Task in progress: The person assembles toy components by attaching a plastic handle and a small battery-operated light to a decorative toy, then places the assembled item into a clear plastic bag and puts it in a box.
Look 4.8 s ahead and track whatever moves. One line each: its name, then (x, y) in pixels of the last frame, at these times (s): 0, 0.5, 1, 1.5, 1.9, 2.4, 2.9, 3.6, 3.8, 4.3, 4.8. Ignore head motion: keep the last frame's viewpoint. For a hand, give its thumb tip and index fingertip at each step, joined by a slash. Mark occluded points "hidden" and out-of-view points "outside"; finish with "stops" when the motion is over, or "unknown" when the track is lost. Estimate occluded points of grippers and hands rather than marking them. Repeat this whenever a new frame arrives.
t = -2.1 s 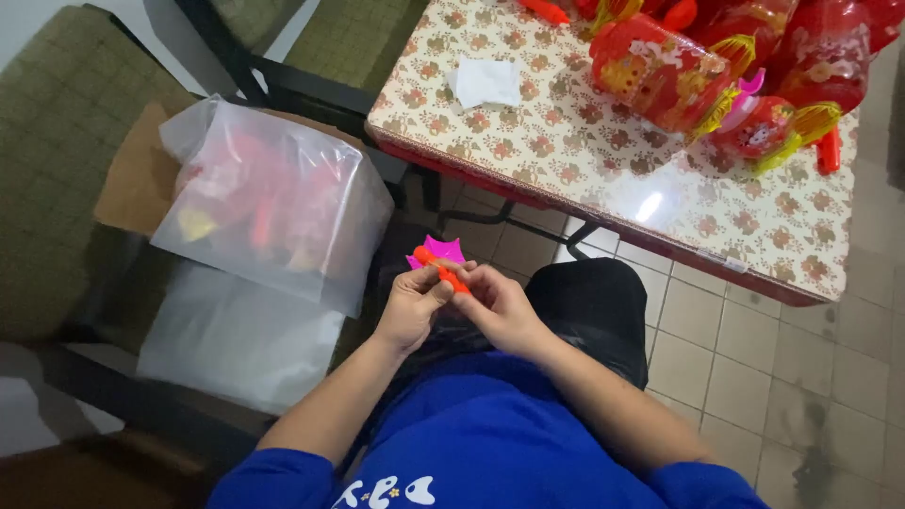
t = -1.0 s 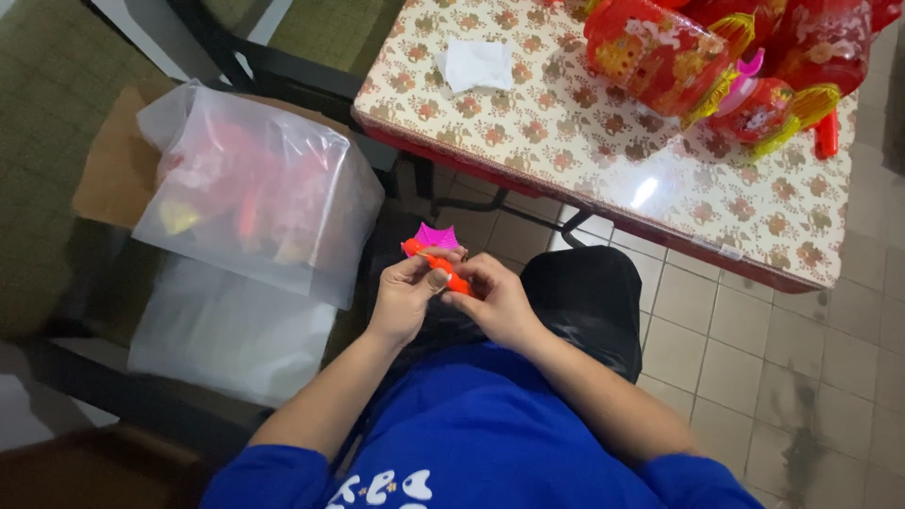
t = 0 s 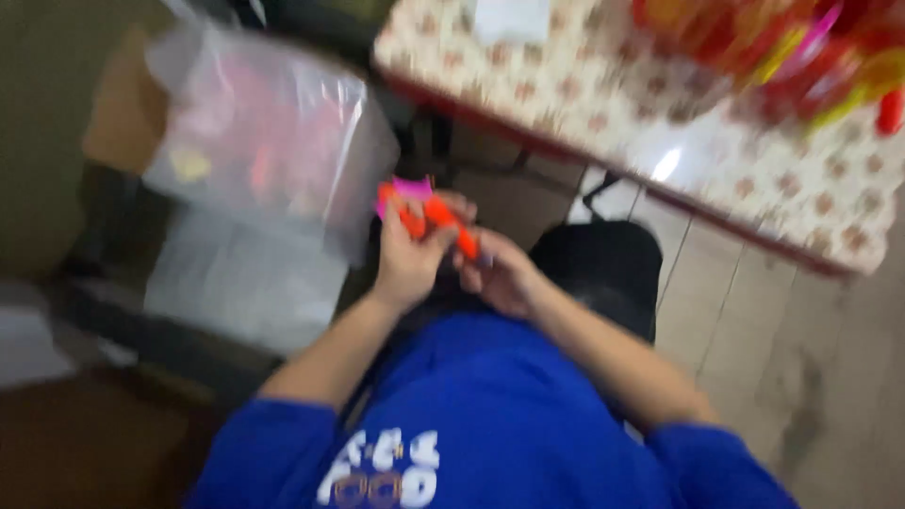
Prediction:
small red toy lantern with pink top: (407, 195) (373, 203) (357, 191) (483, 120) (489, 118) (489, 116) (490, 114) (431, 153) (403, 187) (453, 210) (450, 219)
orange plastic handle tube: (454, 228) (441, 217) (448, 179) (566, 83) (574, 72) (576, 76) (572, 87) (505, 160) (502, 194) (501, 241) (476, 226)
blue and white battery: hidden hidden (534, 174) (619, 61) (605, 72) (598, 75) stops
blue and white battery: hidden hidden (561, 182) (635, 68) (629, 77) (630, 80) (630, 82) (623, 87) stops
left hand: (455, 225)/(422, 220) (442, 216)/(404, 210) (445, 175)/(410, 176) (570, 78)/(535, 82) (576, 65)/(548, 66) (579, 71)/(549, 71) (573, 79)/(541, 85) (487, 143)/(471, 144) (435, 162)/(451, 167) (435, 185)/(455, 163) (436, 195)/(460, 175)
right hand: (480, 239)/(460, 238) (477, 238)/(461, 238) (544, 178)/(543, 164) (597, 52)/(605, 43) (592, 71)/(598, 47) (658, 44)/(650, 40) (617, 77)/(618, 81) (522, 184)/(517, 168) (514, 216)/(512, 199) (508, 237)/(503, 220) (474, 237)/(467, 209)

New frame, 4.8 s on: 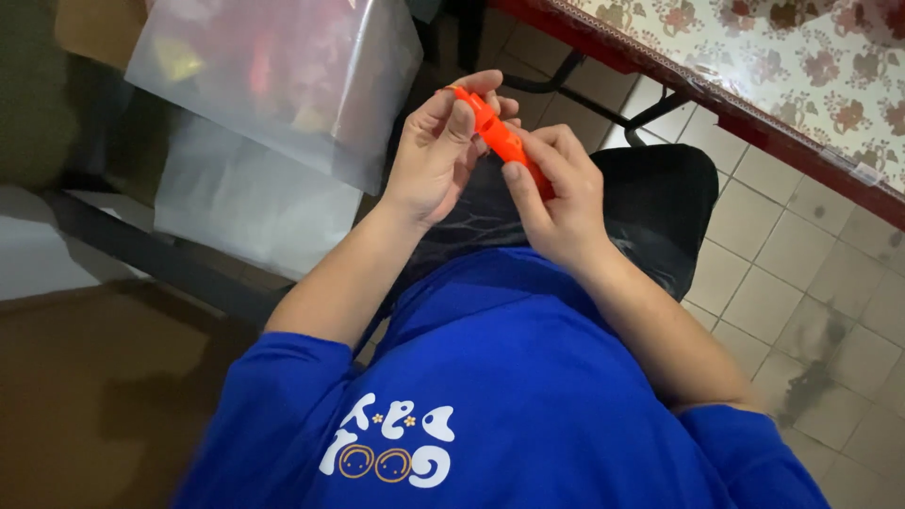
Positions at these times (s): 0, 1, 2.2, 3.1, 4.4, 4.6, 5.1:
small red toy lantern with pink top: (482, 140) (473, 159) (410, 110) (440, 119) (497, 189) (500, 188) (569, 214)
orange plastic handle tube: (513, 150) (497, 145) (500, 147) (507, 148) (506, 146) (499, 161) (637, 145)
clear plastic bag: (269, 68) (269, 68) (269, 68) (269, 68) (303, 86) (316, 88) (350, 61)
left hand: (468, 107)/(499, 82) (469, 125)/(484, 85) (467, 119)/(483, 90) (505, 133)/(506, 114) (384, 160)/(393, 168) (362, 146)/(376, 185) (458, 145)/(396, 167)
right hand: (511, 164)/(504, 129) (522, 146)/(496, 188) (496, 167)/(511, 127) (494, 170)/(502, 131) (490, 159)/(500, 132) (474, 212)/(494, 141) (591, 182)/(596, 131)

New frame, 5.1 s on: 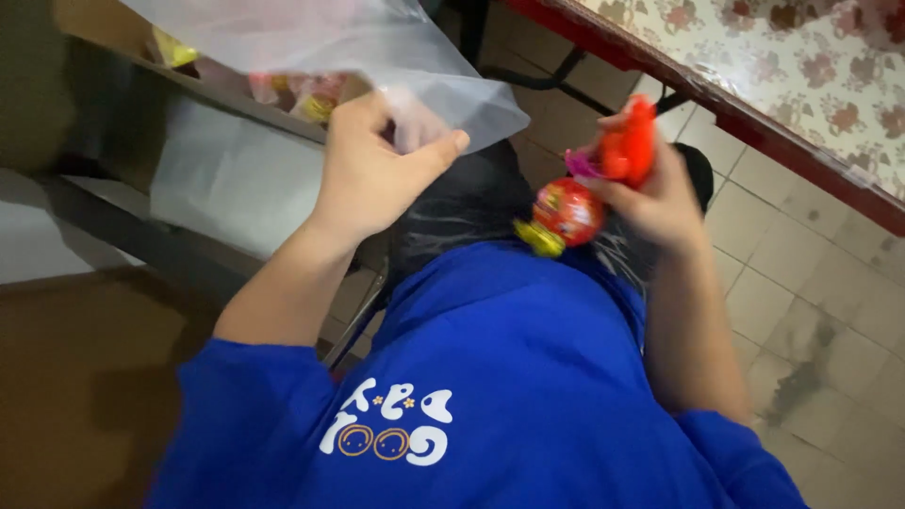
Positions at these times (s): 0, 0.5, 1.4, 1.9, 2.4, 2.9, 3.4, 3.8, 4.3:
small red toy lantern with pink top: (568, 209) (623, 262) (521, 210) (499, 138) (523, 126) (519, 188) (517, 156) (453, 155) (464, 169)
orange plastic handle tube: (638, 141) outside (559, 160) (538, 134) (504, 126) (469, 201) (465, 183) (410, 178) (419, 189)
clear plastic bag: (353, 49) (586, 72) (479, 125) (442, 67) (529, 90) (522, 124) (527, 98) (460, 88) (446, 94)
left hand: (461, 137)/(399, 157) (567, 158)/(618, 57) (513, 122)/(520, 57) (467, 74)/outside (401, 52)/(429, 4) (337, 102)/outside (431, 108)/(416, 127) (363, 106)/(369, 122) (346, 116)/(359, 125)
right hand: (591, 178)/(597, 127) (683, 224)/(818, 138) (525, 186)/(563, 129) (534, 156)/(552, 84) (646, 100)/(616, 103) (723, 66)/(715, 89) (715, 76)/(736, 76) (510, 187)/(512, 99) (527, 156)/(519, 119)

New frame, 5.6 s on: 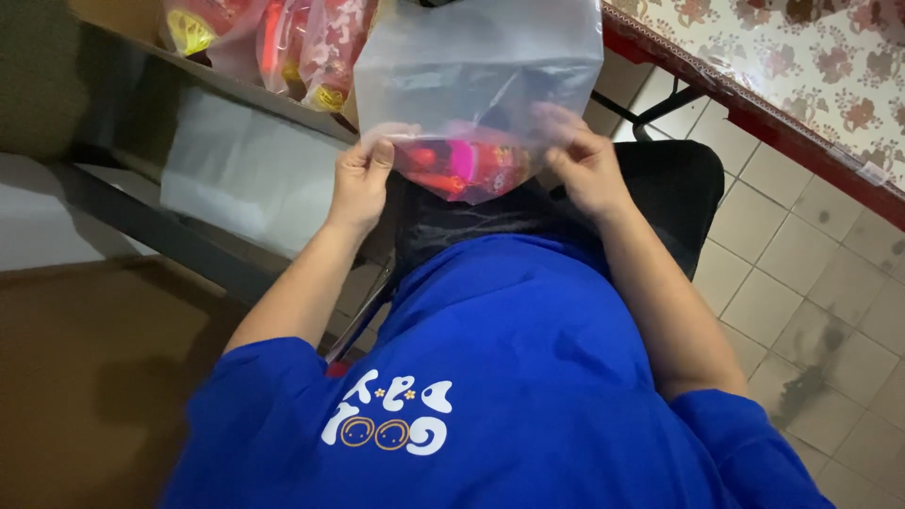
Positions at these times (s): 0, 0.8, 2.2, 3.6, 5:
small red toy lantern with pink top: (484, 163) (495, 176) (510, 82) (368, 52) outside
orange plastic handle tube: (438, 182) (444, 193) (437, 109) hidden hidden
clear plastic bag: (478, 96) (477, 135) (482, 96) (371, 10) outside
left hand: (388, 133)/(409, 131) (402, 146)/(403, 122) (457, 156)/(398, 103) (414, 117)/outside outside
right hand: (536, 153)/(532, 129) (569, 149)/(557, 179) (548, 103)/(552, 114) (350, 112)/(342, 28) (242, 3)/outside

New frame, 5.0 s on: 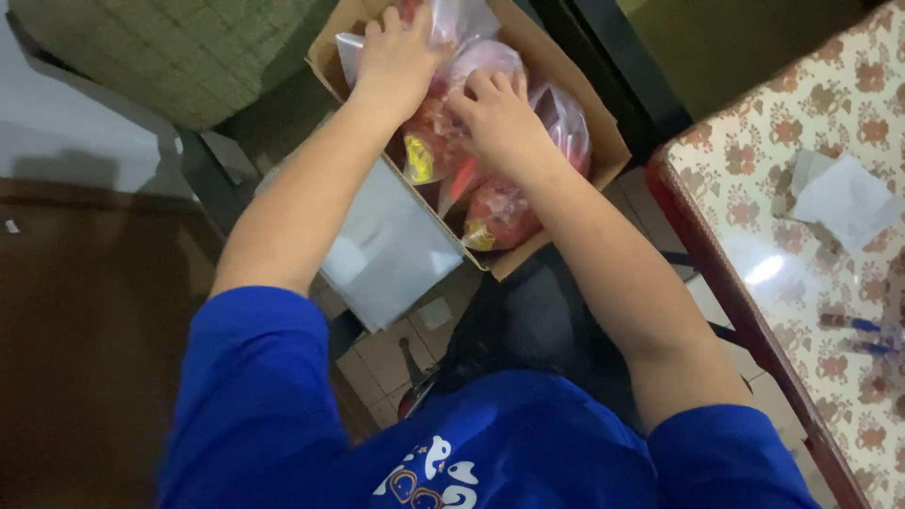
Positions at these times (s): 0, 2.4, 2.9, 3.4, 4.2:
small red toy lantern with pink top: (413, 17) (409, 76) stops
clear plastic bag: (441, 25) (399, 41) stops
small red toy lantern with pink top: hidden outside outside outside (738, 437)
right hand: (462, 133)/(452, 100) outside outside outside (805, 461)/(732, 408)

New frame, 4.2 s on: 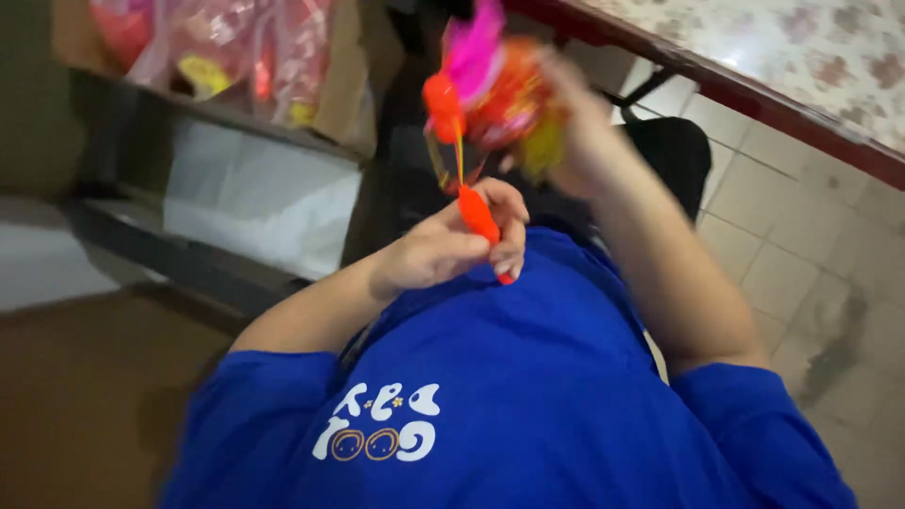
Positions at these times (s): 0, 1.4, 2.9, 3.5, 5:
small red toy lantern with pink top: (502, 92) (373, 119) (431, 129) (433, 125) (416, 83)
orange plastic handle tube: (484, 229) (437, 165) (461, 170) (459, 157) (442, 110)
left hand: (496, 236)/(520, 216) (384, 139)/(404, 132) (451, 156)/(460, 147) (457, 154)/(469, 144) (399, 91)/(397, 98)
right hand: (542, 55)/(493, 75) (457, 139)/(448, 191) (450, 188)/(451, 172) (466, 168)/(453, 164) (581, 22)/outside

